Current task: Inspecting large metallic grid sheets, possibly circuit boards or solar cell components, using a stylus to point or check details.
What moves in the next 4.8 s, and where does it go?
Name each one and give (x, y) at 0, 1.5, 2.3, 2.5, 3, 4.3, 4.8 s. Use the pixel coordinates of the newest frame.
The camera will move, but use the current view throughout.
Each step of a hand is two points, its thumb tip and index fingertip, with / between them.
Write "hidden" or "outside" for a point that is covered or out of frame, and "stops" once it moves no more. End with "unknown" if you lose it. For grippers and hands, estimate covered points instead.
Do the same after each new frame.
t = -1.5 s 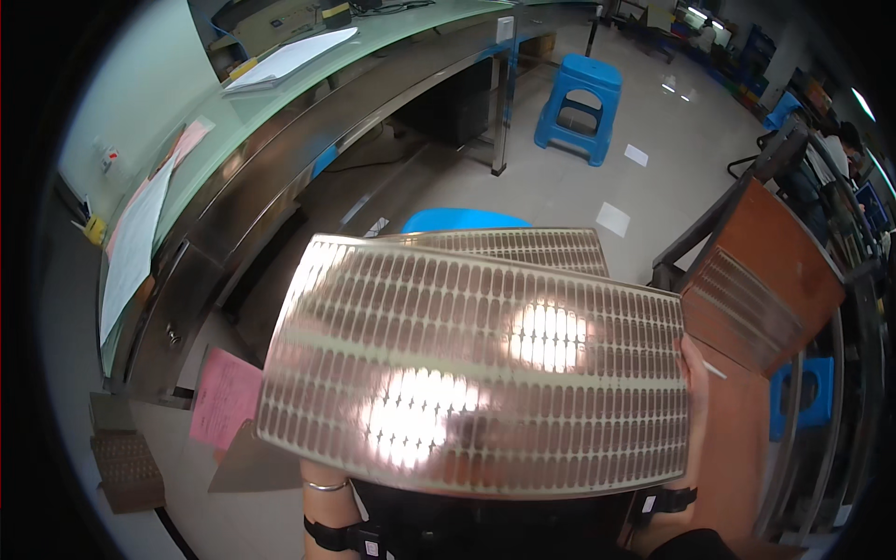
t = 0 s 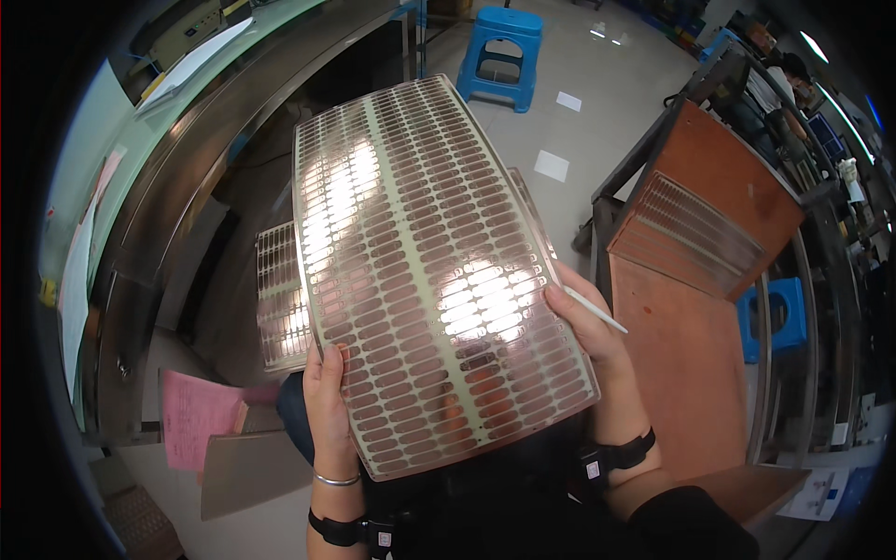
copper grid circuit sheet: (417, 273) (454, 293) (472, 289) (468, 290) (453, 317) (681, 217) (693, 297)
copper grid circuit sheet: (280, 297) (280, 297) (280, 297) (280, 297) (280, 297) (280, 297) (430, 253)
white stylus: (594, 309) (673, 302) (669, 304) (667, 302) (679, 302) (717, 339) (664, 322)
left hand: (328, 349)/(345, 330) (252, 386)/(262, 374) (245, 391)/(254, 381) (242, 390)/(251, 380) (226, 400)/(224, 382) (379, 340)/(392, 344) (284, 346)/(291, 337)
right hand: (550, 287)/(526, 258) (647, 264)/(637, 246) (638, 271)/(629, 248) (636, 272)/(623, 246) (664, 266)/(656, 251) (711, 294)/(708, 275) (704, 313)/(713, 310)

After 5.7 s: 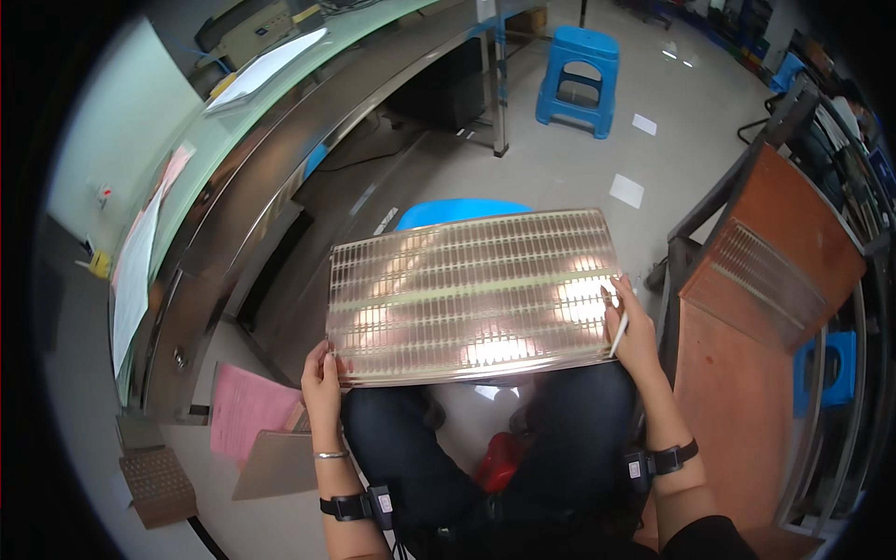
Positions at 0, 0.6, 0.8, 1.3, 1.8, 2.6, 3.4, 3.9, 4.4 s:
copper grid circuit sheet: (473, 291) (457, 294) (467, 300) (507, 286) (513, 292) (524, 297) (534, 287) (503, 346) (505, 349)
white stylus: (619, 333) (638, 334) (671, 327) (694, 368) (690, 346) (674, 357) (698, 359) (750, 357) (728, 353)
left hand: (327, 355)/(327, 344) (298, 367)/(300, 350) (301, 383)/(304, 361) (397, 374)/(395, 331) (425, 367)/(441, 341) (427, 361)/(449, 345) (389, 387)/(408, 366) (316, 388)/(324, 376) (314, 395)/(320, 382)
right hand: (611, 314)/(615, 285) (622, 313)/(625, 288) (657, 310)/(653, 289) (671, 331)/(658, 317) (681, 323)/(649, 310) (637, 332)/(613, 309) (676, 313)/(658, 306) (720, 317)/(699, 300) (698, 313)/(677, 297)

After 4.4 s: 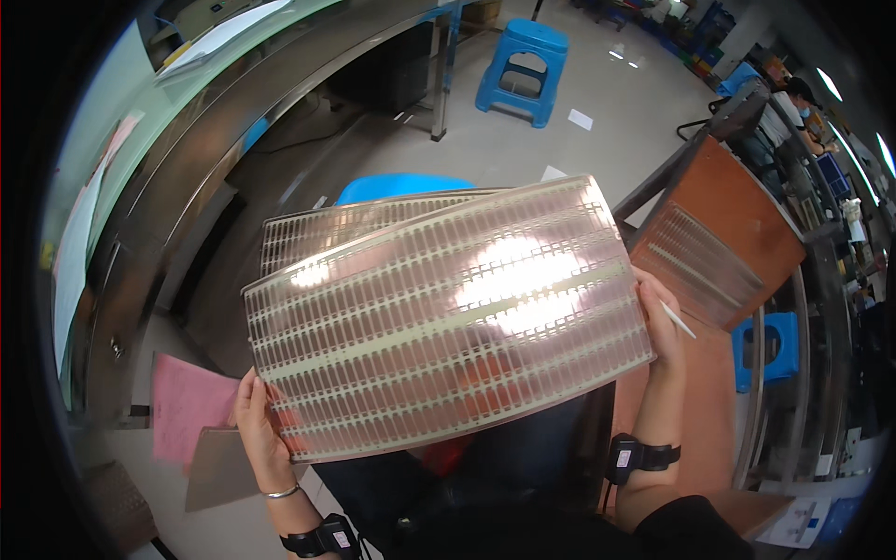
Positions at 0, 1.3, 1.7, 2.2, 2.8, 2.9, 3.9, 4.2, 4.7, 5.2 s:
copper grid circuit sheet: (451, 322) (483, 314) (473, 314) (436, 314) (422, 260) (425, 264) (434, 282) (432, 275) (484, 206) (470, 282)
white stylus: (676, 319) (680, 335) (680, 329) (680, 323) (617, 311) (617, 310) (600, 327) (597, 328) (566, 355) (716, 326)
left hand: (256, 379)/(261, 365) (245, 376)/(254, 361) (198, 385)/(202, 360) (230, 362)/(230, 321) (361, 355)/(373, 328) (357, 356)/(371, 330) (340, 344)/(352, 326) (334, 344)/(349, 326) (392, 369)/(397, 334) (274, 374)/(288, 357)
right hand: (645, 281)/(622, 269) (654, 295)/(630, 277) (663, 293)/(660, 279) (646, 293)/(630, 276) (617, 290)/(580, 273) (622, 284)/(581, 268) (564, 303)/(539, 273) (557, 306)/(535, 278) (518, 337)/(508, 297) (701, 283)/(686, 264)

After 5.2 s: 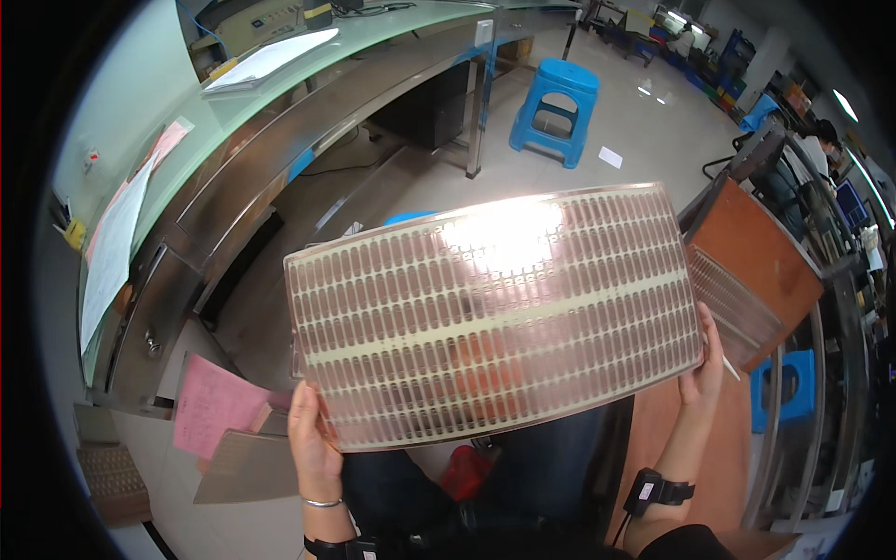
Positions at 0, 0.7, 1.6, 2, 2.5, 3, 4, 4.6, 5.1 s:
copper grid circuit sheet: (497, 319) (519, 333) (492, 340) (496, 399) (464, 339) (463, 301) (486, 332) (490, 328) (500, 305)
white stylus: (729, 365) (702, 364) (695, 374) (698, 306) (681, 366) (655, 357) (637, 359) stops
left hand: (306, 389)/(320, 375) (283, 388)/(294, 379) (265, 396)/(273, 389) (268, 379)/(266, 371) (299, 365)/(321, 344) (400, 381)/(405, 351) (370, 357)/(398, 356) (378, 355)/(403, 362) (365, 350)/(399, 329)
right hand: (716, 324)/(703, 305) (678, 326)/(656, 315) (671, 344)/(656, 328) (703, 327)/(692, 313) (651, 342)/(636, 330) (652, 334)/(620, 314) (602, 329)/(583, 308) (600, 334)/(581, 312) (608, 325)/(593, 303)

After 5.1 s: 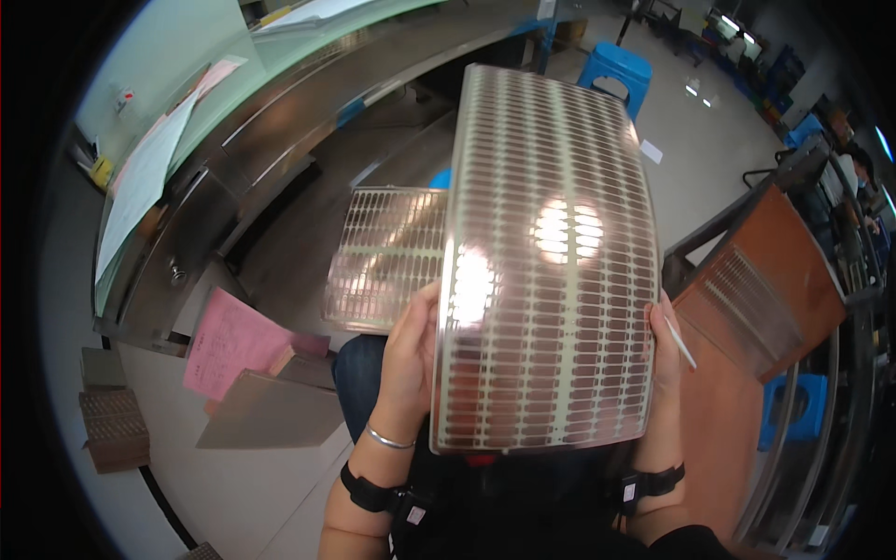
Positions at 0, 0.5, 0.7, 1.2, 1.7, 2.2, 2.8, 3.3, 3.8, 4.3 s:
copper grid circuit sheet: (557, 266) (566, 275) (577, 295) (551, 305) (510, 295) (525, 291) (540, 291) (520, 296) (528, 322) (492, 255)
white stylus: (679, 342) (732, 345) (758, 361) (749, 371) (746, 362) (744, 366) (731, 366) (721, 358) (703, 364) (688, 368)
left hand: (415, 294)/(451, 278) (425, 329)/(448, 309) (416, 337)/(443, 320) (362, 329)/(390, 312) (306, 330)/(333, 327) (294, 336)/(315, 329) (290, 338)/(306, 344) (277, 347)/(291, 347) (269, 310)/(267, 284) (352, 303)/(379, 268)
right hand: (655, 304)/(642, 280) (717, 300)/(710, 296) (749, 319)/(744, 311) (742, 327)/(735, 320) (729, 318)/(719, 304) (732, 318)/(704, 302) (716, 329)/(697, 319) (706, 341)/(695, 326) (720, 317)/(720, 293) (671, 327)/(661, 312)

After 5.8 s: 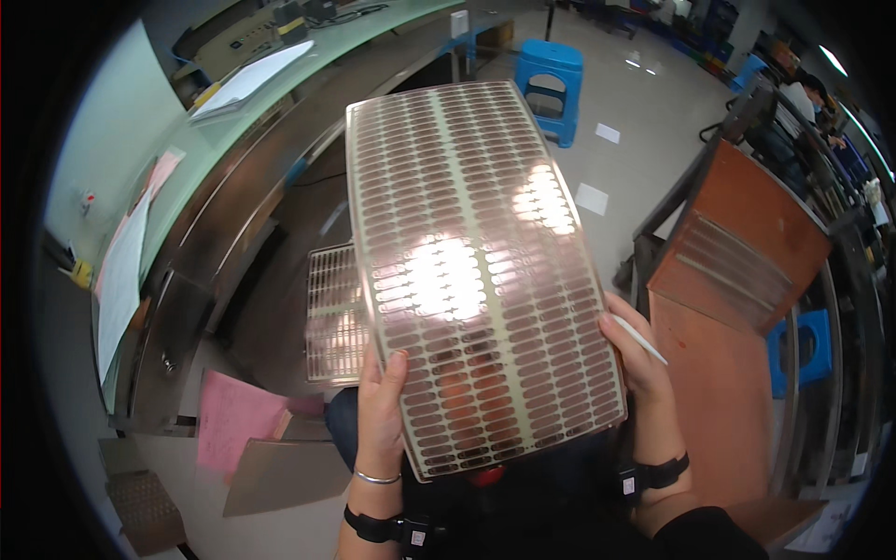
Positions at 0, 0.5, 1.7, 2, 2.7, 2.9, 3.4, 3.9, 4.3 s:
copper grid circuit sheet: (479, 277) (479, 222) (741, 340) (716, 300) (728, 269) stops
copper grid circuit sheet: (336, 315) (336, 315) (480, 289) (467, 297) (456, 282) (478, 280) (462, 233) (508, 278) (513, 292)
white stylus: (640, 339) (638, 352) hidden hidden (631, 308) (684, 312) (644, 352) (661, 322) (650, 320)
left hand: (400, 356)/(394, 326) (412, 373)/(408, 341) (356, 334)/(354, 315) (328, 351)/(329, 336) (295, 360)/(298, 340) (295, 345)/(302, 323) (466, 332)/(468, 309) (429, 331)/(444, 320) (409, 323)/(430, 325)
right hand: (605, 318)/(585, 294) (606, 331)/(588, 309) (740, 360)/(749, 356) (741, 293)/(739, 301) (615, 291)/(613, 276) (660, 286)/(645, 274) (623, 327)/(606, 306) (626, 303)/(600, 289) (614, 300)/(588, 285)

